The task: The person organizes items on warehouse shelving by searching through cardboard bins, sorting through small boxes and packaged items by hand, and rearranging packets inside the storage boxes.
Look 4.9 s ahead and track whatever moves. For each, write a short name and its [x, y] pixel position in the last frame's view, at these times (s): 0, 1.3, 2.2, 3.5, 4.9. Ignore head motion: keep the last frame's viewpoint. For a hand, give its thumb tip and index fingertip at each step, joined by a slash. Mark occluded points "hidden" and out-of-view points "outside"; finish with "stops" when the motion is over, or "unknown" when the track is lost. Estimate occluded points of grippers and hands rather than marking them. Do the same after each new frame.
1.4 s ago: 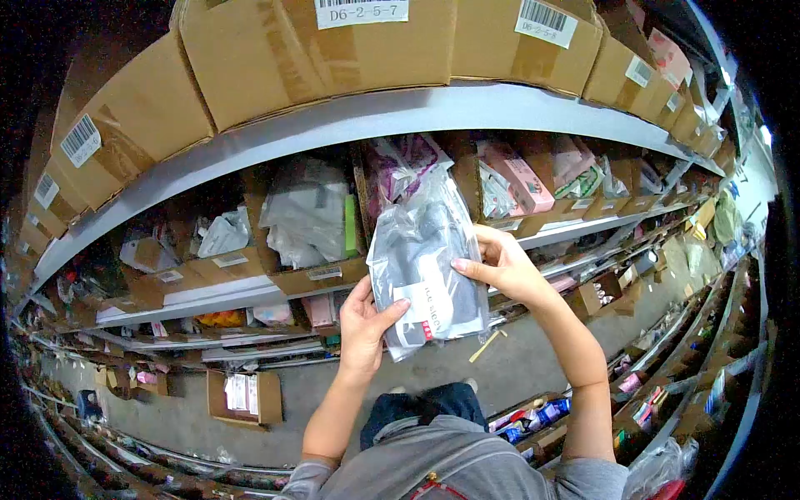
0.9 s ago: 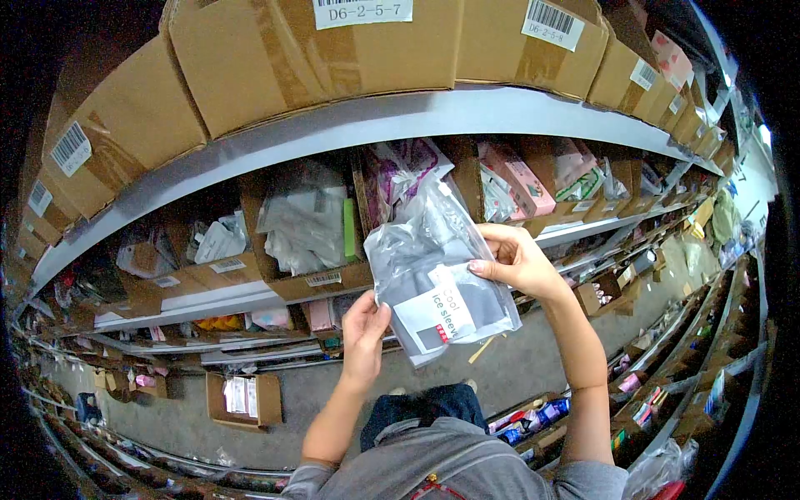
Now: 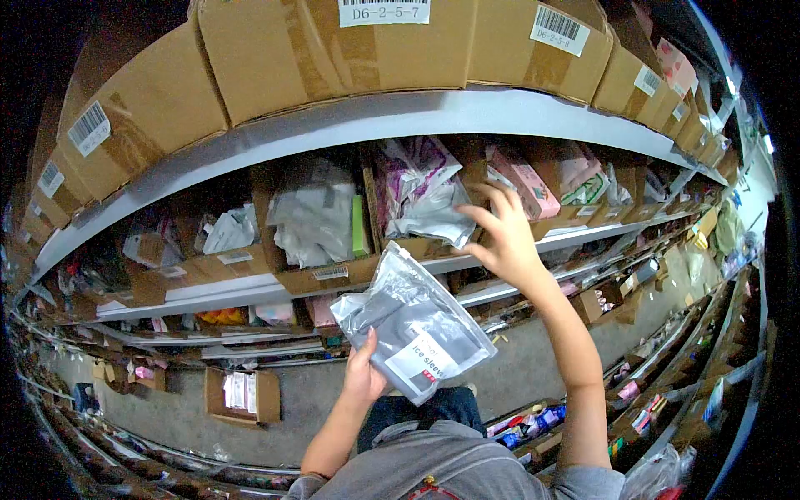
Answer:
clear bag of gray ice sleeves: [412, 325] [407, 316] [402, 314] hidden [424, 340]
clear bag of gray ice sleeves: [440, 217] [419, 301] [409, 303] hidden hidden
purple and white pouch: [420, 169] [420, 169] [420, 169] [452, 194] [400, 198]
left hand: [370, 331]/[381, 315] [393, 325]/[390, 306] [389, 348]/[380, 315] unknown
right hand: [470, 227]/[477, 200] [440, 298]/[432, 294] [432, 299]/[426, 292] [476, 162]/[474, 171] [378, 185]/[375, 173]

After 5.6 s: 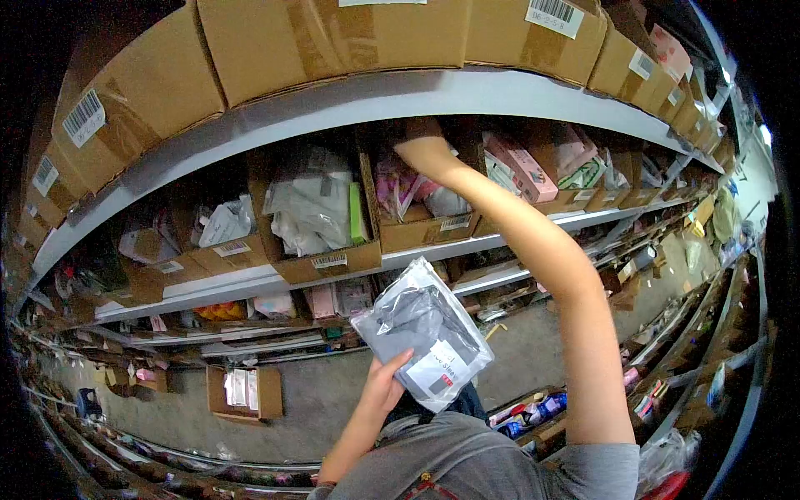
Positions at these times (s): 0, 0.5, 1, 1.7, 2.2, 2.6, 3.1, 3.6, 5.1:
clear bag of gray ice sleeves: [422, 335] [435, 339] [409, 344] [436, 361] [447, 357] [449, 353] [435, 354] [447, 353] [447, 356]
open cardboard bin: [422, 194] [422, 194] [429, 203] [445, 220] stops
purple and white pouch: hidden hidden hidden [419, 188] [419, 188] [437, 204] [462, 218] [480, 204] [480, 204]
left hand: [408, 351]/[404, 333] [422, 354]/[420, 338] [397, 358]/[391, 341] [417, 389]/[415, 376] [425, 391]/[425, 373] [427, 387]/[426, 372] [417, 388]/[415, 371] [423, 387]/[425, 373] [424, 390]/[423, 377]
right hand: [390, 137]/[390, 118] [407, 153]/[435, 160] [456, 246]/[453, 234] [415, 200]/[449, 199] [413, 244]/[413, 183] [444, 194]/[474, 192] [495, 195]/[488, 156] [440, 195]/[426, 173] [416, 183]/[422, 180]

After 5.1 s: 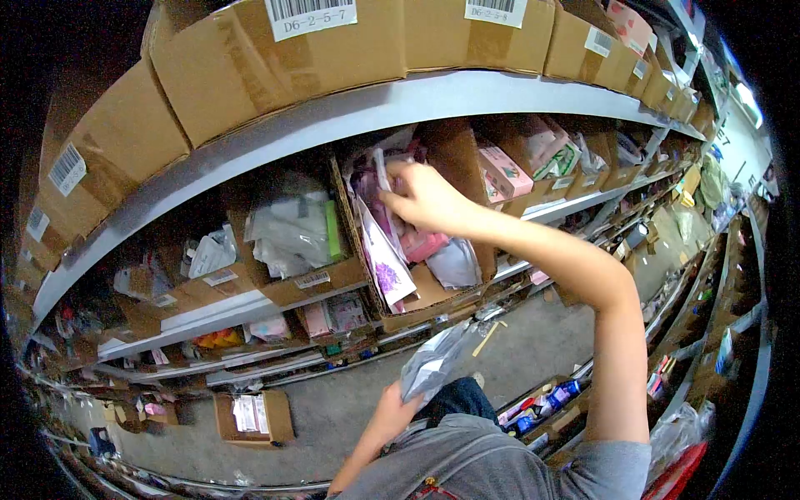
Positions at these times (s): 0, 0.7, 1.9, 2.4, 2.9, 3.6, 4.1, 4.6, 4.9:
clear bag of gray ice sleeves: [440, 359] [455, 361] [454, 360] [439, 367] [457, 368] [456, 370] [454, 371] [456, 374] [450, 376]
stack of pink boxes: [422, 244] hidden [442, 251] [488, 253] [481, 271] [472, 296] [473, 300] [478, 300] [476, 312]
left hand: [422, 394]/[419, 382] [437, 397]/[436, 375] [433, 391]/[431, 376] [431, 378]/[430, 370] [435, 355]/[434, 329] [434, 365]/[428, 334] [437, 363]/[429, 330] [435, 358]/[428, 331] [411, 350]/[423, 332]
right hand: [384, 194]/[391, 190] [417, 246]/[414, 239] [476, 261]/[449, 200] [528, 280]/[529, 198] unknown

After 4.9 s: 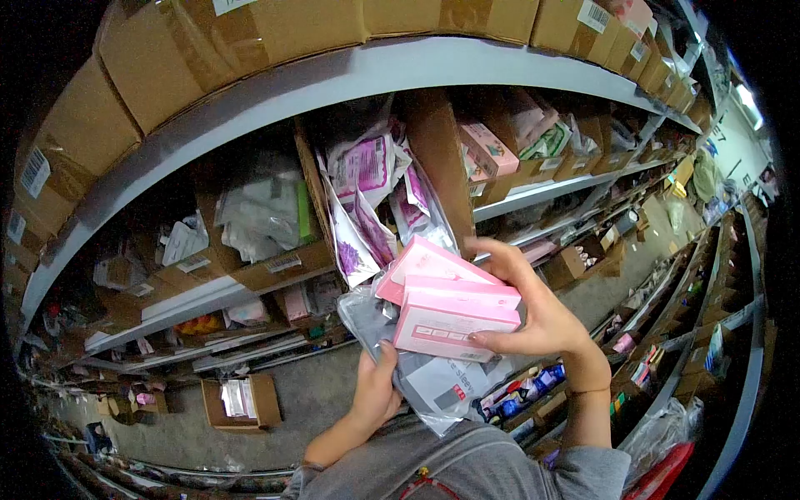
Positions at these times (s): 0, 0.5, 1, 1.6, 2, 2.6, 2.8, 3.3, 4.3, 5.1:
clear bag of gray ice sleeves: [425, 366] [422, 371] [420, 362] [427, 367] [429, 357] [428, 352] [429, 353] [434, 350] [456, 341] [473, 339]
clear bag of gray ice sleeves: [438, 232] [438, 232] [438, 232] [438, 232] [438, 232] [438, 232] [438, 232] [429, 251] [586, 265] [489, 321]
stack of pink boxes: [450, 300] [445, 306] [477, 292] [395, 242] [402, 245] stops
left hand: [382, 340]/[397, 319] [376, 345]/[397, 325] [393, 349]/[401, 331] [411, 367]/[418, 357] [416, 363]/[422, 353] [411, 355]/[417, 347] [412, 349]/[418, 341] [412, 344]/[418, 333] [434, 341]/[441, 329] [479, 353]/[463, 319]
right hand: [480, 338]/[475, 249] [477, 340]/[461, 259] [505, 310]/[488, 233] [385, 244]/[395, 189] [382, 207]/[389, 191] [439, 232]/[432, 226] [451, 239]/[445, 233] [446, 251]/[445, 246] [598, 131]/[576, 145] [526, 248]/[523, 247]

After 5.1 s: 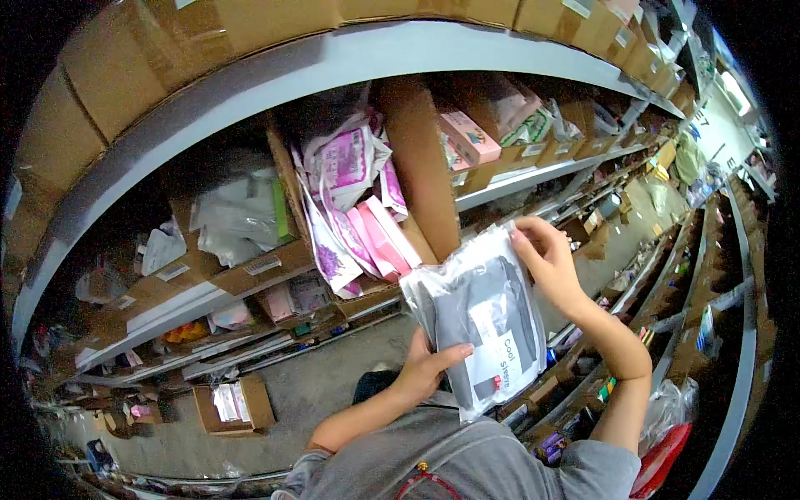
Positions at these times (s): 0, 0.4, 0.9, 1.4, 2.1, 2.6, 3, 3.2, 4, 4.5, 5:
clear bag of gray ice sleeves: [462, 332] [461, 354] [439, 353] [438, 342] [423, 333] [423, 331] [423, 329] [421, 329] [417, 331] [439, 341] [463, 324]
clear bag of gray ice sleeves: [480, 319] [467, 349] [443, 349] [440, 340] [426, 330] [426, 328] [426, 327] [424, 326] [420, 328] [443, 338] [466, 321]
stack of pink boxes: [384, 239] [384, 239] [388, 242] [395, 241] [396, 209] [381, 226] [386, 242] [386, 242] [386, 242] [386, 242] [395, 236]
purple and white pouch: [392, 190] [392, 190] [392, 190] [392, 190] [392, 190] [392, 190] [390, 190] [389, 190] [385, 189] [379, 157] [333, 166]
left hand: [469, 347]/[451, 312] [435, 376]/[417, 336] [413, 382]/[396, 346] [413, 374]/[399, 337] [403, 351]/[393, 321] [401, 354]/[392, 324] [400, 354]/[393, 324] [400, 355]/[392, 323] [395, 356]/[386, 324] [404, 361]/[368, 298] [440, 344]/[408, 262]
right hand: [512, 238]/[509, 236] [430, 208]/[430, 196] [381, 260]/[352, 216] [386, 248]/[366, 207] [413, 219]/[428, 204] [412, 225]/[404, 186] [410, 222]/[398, 197] [413, 236]/[396, 219] [390, 169]/[389, 164] [391, 138]/[411, 135] [369, 172]/[391, 176]

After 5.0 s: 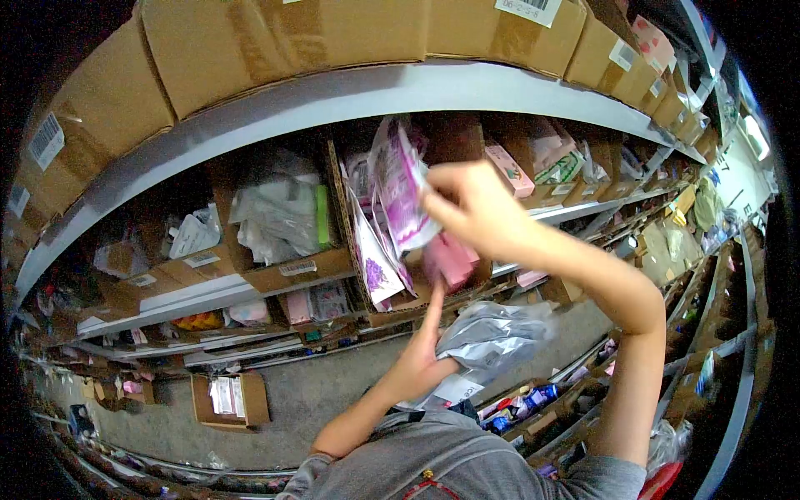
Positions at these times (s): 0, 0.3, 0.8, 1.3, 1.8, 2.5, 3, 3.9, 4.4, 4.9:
clear bag of gray ice sleeves: hidden hidden hidden hidden hidden [361, 156] [361, 156] [361, 156] [373, 174] [539, 228]
stack of pink boxes: [450, 260] [453, 265] [462, 250] [459, 261] [455, 255] [461, 252] [462, 249] [457, 253] [459, 252] [449, 280]
purple and white pouch: [401, 187] [403, 243] [407, 261] stops
purple and white pouch: [386, 179] [386, 179] [386, 179] [386, 179] [386, 179] [409, 224] [421, 215] [415, 250] stops
left hand: [464, 364]/[443, 285] [463, 357]/[448, 281] [458, 352]/[447, 274] [459, 355]/[446, 277] [457, 353]/[446, 271] [458, 352]/[446, 272] [459, 348]/[444, 276] [457, 348]/[442, 270] [461, 353]/[446, 272] [459, 367]/[459, 305]
right hand: [426, 197]/[443, 203] [422, 248]/[451, 249] [377, 200]/[392, 197] [421, 226]/[443, 245] [411, 159]/[412, 157] [370, 192]/[397, 175] [441, 181]/[453, 173] [397, 183]/[399, 173] [379, 154]/[398, 157] [594, 199]/[576, 191]

